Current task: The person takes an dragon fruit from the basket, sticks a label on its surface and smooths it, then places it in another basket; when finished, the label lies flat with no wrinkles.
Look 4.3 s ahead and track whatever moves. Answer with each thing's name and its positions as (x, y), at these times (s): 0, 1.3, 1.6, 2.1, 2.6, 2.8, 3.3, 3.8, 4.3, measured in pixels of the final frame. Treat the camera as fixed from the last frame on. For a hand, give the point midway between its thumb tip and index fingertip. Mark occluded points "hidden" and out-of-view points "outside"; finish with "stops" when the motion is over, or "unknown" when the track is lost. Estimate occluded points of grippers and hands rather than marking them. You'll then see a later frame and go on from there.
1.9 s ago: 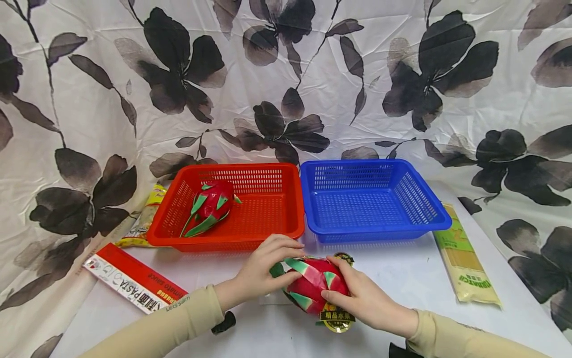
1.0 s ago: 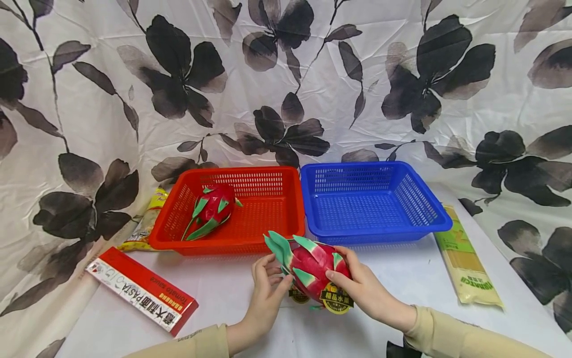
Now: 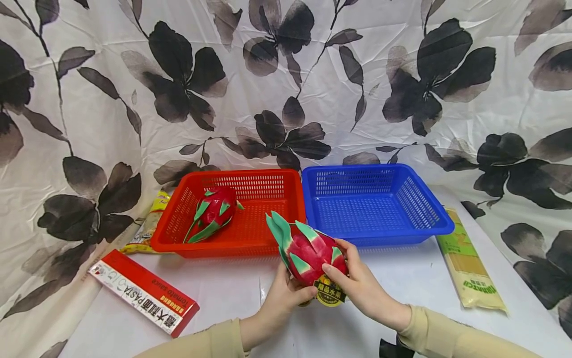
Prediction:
left hand: (300, 260) (288, 254) (291, 256) (289, 251) (288, 251) (287, 251) (291, 258) stops
right hand: (318, 251) (315, 258) stops

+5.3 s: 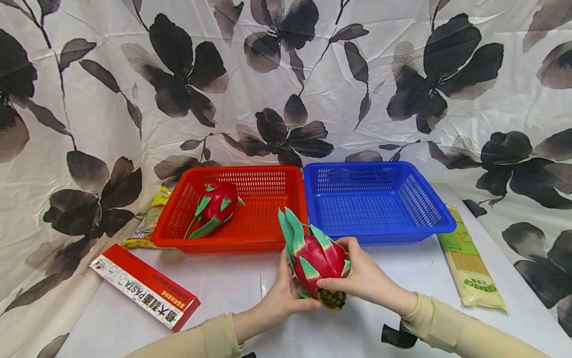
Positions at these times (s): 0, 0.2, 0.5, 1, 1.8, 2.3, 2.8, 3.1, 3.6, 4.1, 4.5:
pink dragon fruit with green tips and a gold label: (320, 263) (320, 263) (321, 263) (327, 261) (336, 247) (344, 233) (355, 219) (359, 216) (362, 213) (366, 211) (364, 209)
left hand: (298, 264) (299, 264) (300, 263) (305, 259) (301, 253) (316, 256) (320, 244) (322, 239) (326, 232) stops
right hand: (317, 260) (317, 261) (314, 257) (319, 258) (328, 250) (337, 235) (348, 223) (352, 220) (356, 217) (359, 214) (357, 211)

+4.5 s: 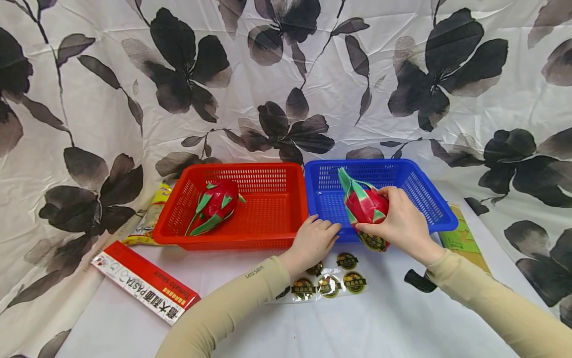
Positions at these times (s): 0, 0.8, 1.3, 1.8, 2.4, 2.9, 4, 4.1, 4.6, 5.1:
pink dragon fruit with green tips and a gold label: (366, 206) (359, 196) (355, 189) (352, 188) (348, 190) (346, 196) (342, 203) (342, 203) (339, 207) (339, 208)
right hand: (359, 209) (351, 195) (348, 186) (342, 181) (338, 183) (333, 187) (327, 188) (327, 189) (323, 195) (325, 196)

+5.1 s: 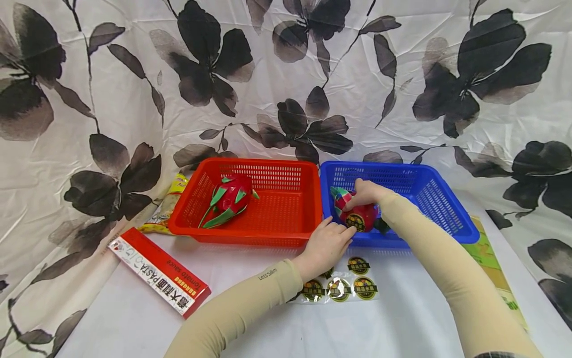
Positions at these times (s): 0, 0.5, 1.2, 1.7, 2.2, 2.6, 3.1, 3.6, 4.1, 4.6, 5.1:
left hand: (343, 234) (344, 235) (344, 234) (344, 234) (344, 235) (344, 234) (333, 230) (307, 219) (288, 212) (269, 204) (251, 195)
right hand: (340, 198) (342, 200) (342, 194) (345, 194) (349, 197) (352, 208) (348, 223) (336, 240) (312, 248) (294, 239) (291, 235)

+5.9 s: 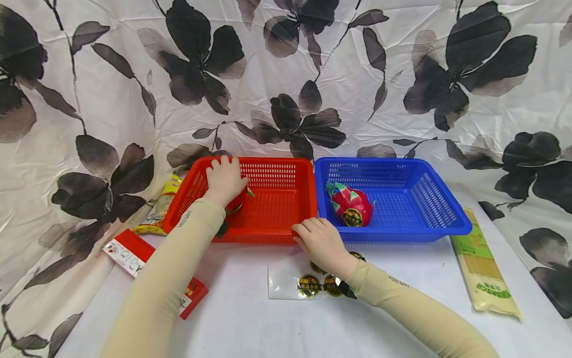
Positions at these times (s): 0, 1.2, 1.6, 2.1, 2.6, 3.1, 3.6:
red dragon fruit with long green leaves: (231, 197) (234, 193) (235, 190) (235, 190) (240, 186) (241, 173) (249, 169)
left hand: (234, 172) (236, 180) (233, 184) (234, 185) (242, 176) (241, 168) (250, 168)

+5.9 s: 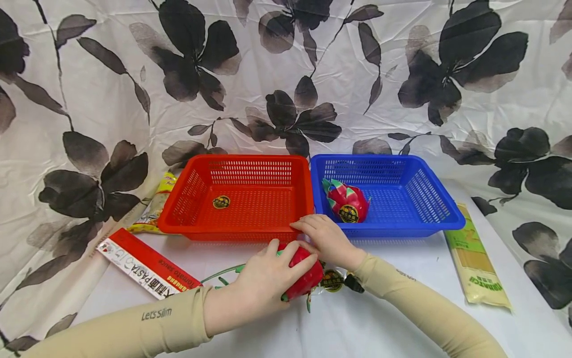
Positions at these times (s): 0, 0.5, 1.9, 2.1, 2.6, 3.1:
red dragon fruit with long green leaves: (297, 270) (300, 282) (320, 314) (324, 321) (331, 330) (333, 333)
left hand: (296, 278) (298, 289) (317, 320) (322, 327) (333, 336) (335, 332)
right hand: (286, 233) (295, 241) (314, 307) (318, 312) (321, 324) (324, 325)

